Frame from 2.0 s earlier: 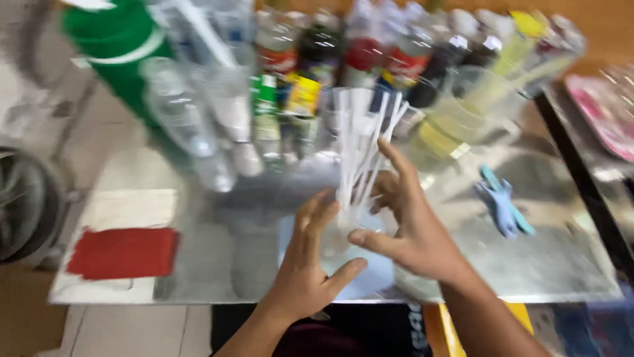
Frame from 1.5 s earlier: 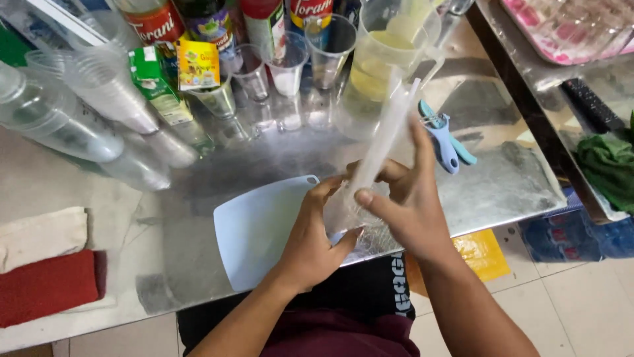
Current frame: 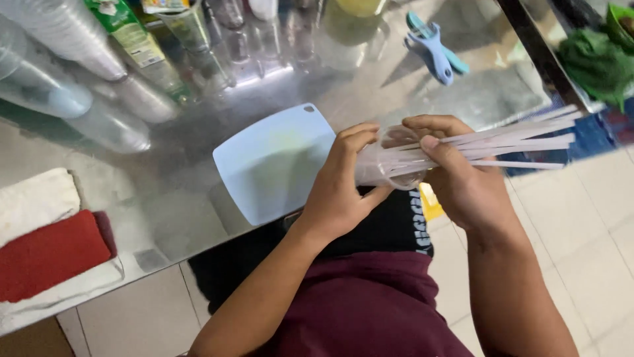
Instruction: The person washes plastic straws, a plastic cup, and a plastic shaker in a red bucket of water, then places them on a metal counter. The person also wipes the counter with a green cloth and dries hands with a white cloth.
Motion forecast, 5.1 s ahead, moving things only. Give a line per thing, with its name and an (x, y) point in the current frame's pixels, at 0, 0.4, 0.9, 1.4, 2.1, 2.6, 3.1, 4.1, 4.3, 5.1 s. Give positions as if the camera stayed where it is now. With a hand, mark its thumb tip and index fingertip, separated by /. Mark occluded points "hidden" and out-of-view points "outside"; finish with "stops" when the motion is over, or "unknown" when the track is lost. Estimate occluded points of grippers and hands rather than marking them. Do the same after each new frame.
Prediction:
bunch of white plastic straws and spoons: (471, 149) (489, 207) (532, 234) (592, 291) (590, 314) (515, 266) (468, 238) (426, 231) (444, 226) (410, 235)
clear plastic cup: (388, 162) (424, 194) (479, 216) (525, 261) (519, 275) (461, 249) (430, 230) (391, 228) (406, 227) (377, 233)
left hand: (394, 183)/(378, 136) (359, 212)/(329, 161) (400, 254)/(407, 232) (420, 262)/(424, 246) (419, 247)/(418, 231) (408, 247)/(406, 238) (416, 214)/(419, 209) (399, 230)/(397, 228) (393, 230)/(390, 227) (389, 236)/(383, 227)
right hand: (423, 138)/(407, 124) (497, 197)/(499, 176) (546, 218)/(551, 200) (529, 254)/(533, 241) (507, 282)/(506, 275) (438, 251)/(437, 245) (403, 231)/(400, 231) (379, 233)/(371, 239) (388, 233)/(385, 243) (365, 237)/(360, 239)

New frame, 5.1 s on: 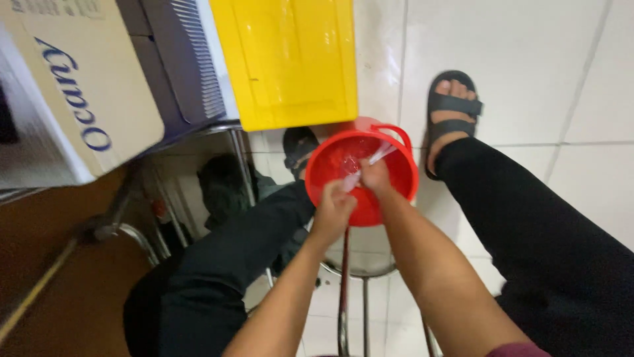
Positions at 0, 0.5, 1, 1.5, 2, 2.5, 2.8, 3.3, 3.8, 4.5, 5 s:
bunch of white plastic straws and spoons: (371, 162) (364, 164) (322, 232) (322, 232) (322, 232) (322, 232) (322, 232) (264, 54) (234, 68) (224, 74) (258, 81)
clear plastic cup: (352, 174) (354, 174) (335, 210) (335, 210) (335, 210) (335, 210) (335, 210) (304, 173) (271, 132) (267, 136) (278, 163)
red plastic bucket: (361, 177) (361, 177) (352, 172) (359, 191) (311, 190) (257, 88) (251, 100) (256, 92) (262, 91) stops
left hand: (354, 198)/(341, 183) (357, 184)/(336, 156) (308, 178)/(294, 170) (305, 201)/(301, 209) (221, 212)/(232, 231) (178, 127)/(187, 154) (168, 123)/(140, 127) (172, 128)/(132, 119) (154, 131)/(100, 120) (259, 185)/(166, 97) (193, 151)/(241, 136)
right hand: (359, 161)/(360, 164) (352, 168)/(373, 157) (397, 180)/(418, 168) (417, 189)/(426, 185) (394, 169)/(414, 188) (307, 42)/(336, 29) (230, 90)/(233, 29) (256, 101)/(280, 89) (201, 82)/(219, 103) (185, 82)/(207, 96) (227, 97)/(243, 106)

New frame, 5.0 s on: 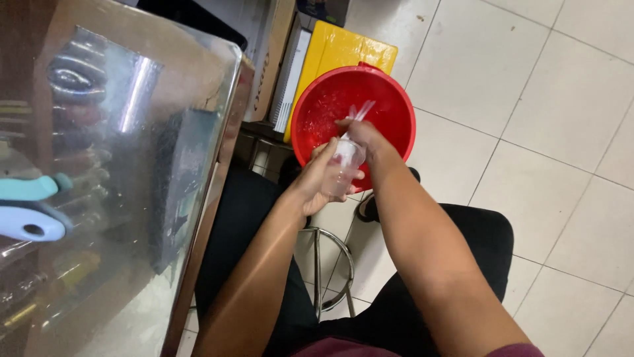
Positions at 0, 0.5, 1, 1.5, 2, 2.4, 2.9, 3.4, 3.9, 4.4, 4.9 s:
bunch of white plastic straws and spoons: (354, 124) (330, 118) (326, 126) (379, 135) (390, 121) (408, 137) (415, 146) (426, 141) (428, 140) (449, 138) (428, 138)
clear plastic cup: (342, 169) (326, 165) (327, 163) (335, 143) (344, 140) (347, 140) (353, 145) (357, 149) (362, 140) (359, 144) (376, 139)
left hand: (335, 139)/(337, 145) (317, 142)/(317, 139) (318, 138)/(320, 134) (336, 129)/(317, 126) (352, 160)/(331, 116) (354, 154)/(344, 118) (352, 152)/(347, 119) (380, 136)/(352, 121) (378, 112)/(363, 137) (361, 168)/(358, 129) (380, 164)/(393, 115)
right hand: (331, 124)/(332, 132) (333, 136)/(344, 117) (329, 154)/(325, 150) (363, 116)/(361, 124) (385, 102)/(373, 114) (385, 139)/(394, 143) (395, 140)/(397, 140) (405, 133)/(406, 135) (410, 132)/(410, 132) (438, 124)/(435, 127) (393, 139)/(399, 126)

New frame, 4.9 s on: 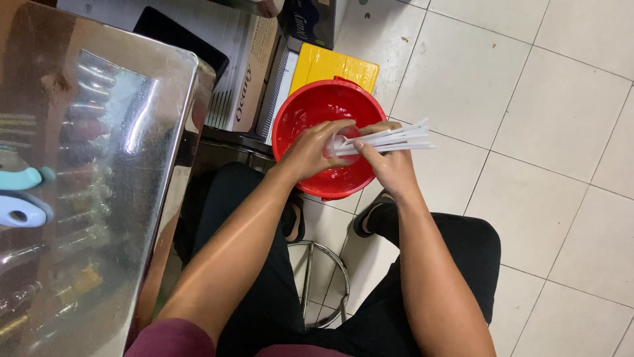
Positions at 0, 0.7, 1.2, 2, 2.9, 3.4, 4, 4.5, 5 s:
bunch of white plastic straws and spoons: (384, 141) (364, 152) (351, 169) outside outside outside stops
clear plastic cup: (342, 145) (343, 162) (328, 182) outside outside outside outside outside outside
left hand: (348, 169)/(356, 122) (325, 185)/(320, 162) (316, 200)/(311, 158) outside/(200, 355) outside outside outside outside outside
right hand: (355, 144)/(361, 132) (349, 152)/(352, 151) (336, 161)/(339, 152) outside/(194, 342) outside outside outside outside unknown

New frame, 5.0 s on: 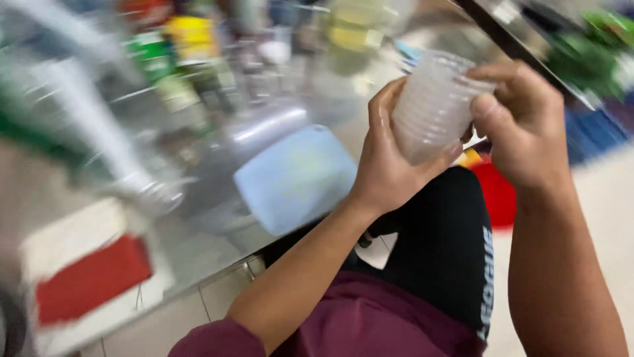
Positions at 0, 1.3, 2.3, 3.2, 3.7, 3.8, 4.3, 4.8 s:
stack of clear plastic cups: (436, 106) (512, 181) (464, 204) (470, 205) (469, 202) stops
left hand: (458, 151)/(403, 82) (508, 196)/(506, 177) (454, 210)/(442, 196) (433, 217)/(431, 210) (452, 211)/(460, 193) (449, 210)/(463, 194) (468, 211)/(473, 196) (495, 207)/(465, 189)
right hand: (475, 96)/(471, 81) (525, 186)/(519, 188) (458, 185)/(451, 199) (473, 188)/(484, 203) (499, 189)/(476, 206) (483, 196)/(472, 206) (491, 181)/(477, 202) (508, 173)/(484, 199)

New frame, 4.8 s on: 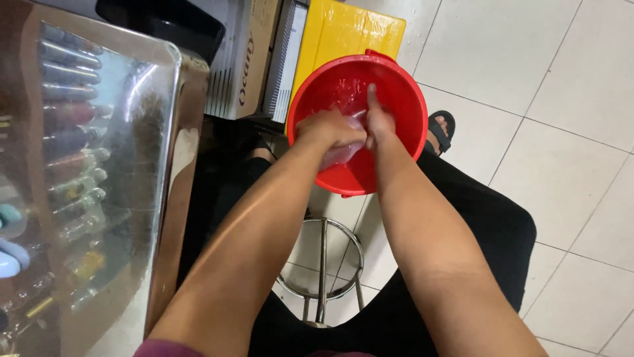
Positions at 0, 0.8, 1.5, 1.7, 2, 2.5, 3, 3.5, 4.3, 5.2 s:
stack of clear plastic cups: (343, 144) (333, 158) (336, 150) (338, 148) (342, 134) (304, 154) (335, 151) (337, 149) (335, 129) (341, 130)
clear plastic cup: hidden hidden (360, 110) (367, 112) (361, 113) (367, 107) (338, 116) (348, 122) (378, 119) (385, 109)
left hand: (377, 142)/(335, 114) (359, 154)/(329, 137) (369, 142)/(332, 127) (367, 143)/(331, 113) (353, 142)/(336, 103) (339, 162)/(323, 122) (351, 163)/(324, 128) (347, 163)/(322, 127) (351, 155)/(327, 111) (359, 155)/(340, 119)
right hand: (363, 71)/(369, 106) (331, 104)/(344, 112) (379, 83)/(368, 101) (378, 83)/(371, 100) (370, 84)/(351, 108) (339, 101)/(353, 106) (333, 100)/(336, 92) (336, 130)/(346, 107) (371, 97)/(371, 102) (413, 85)/(390, 78)

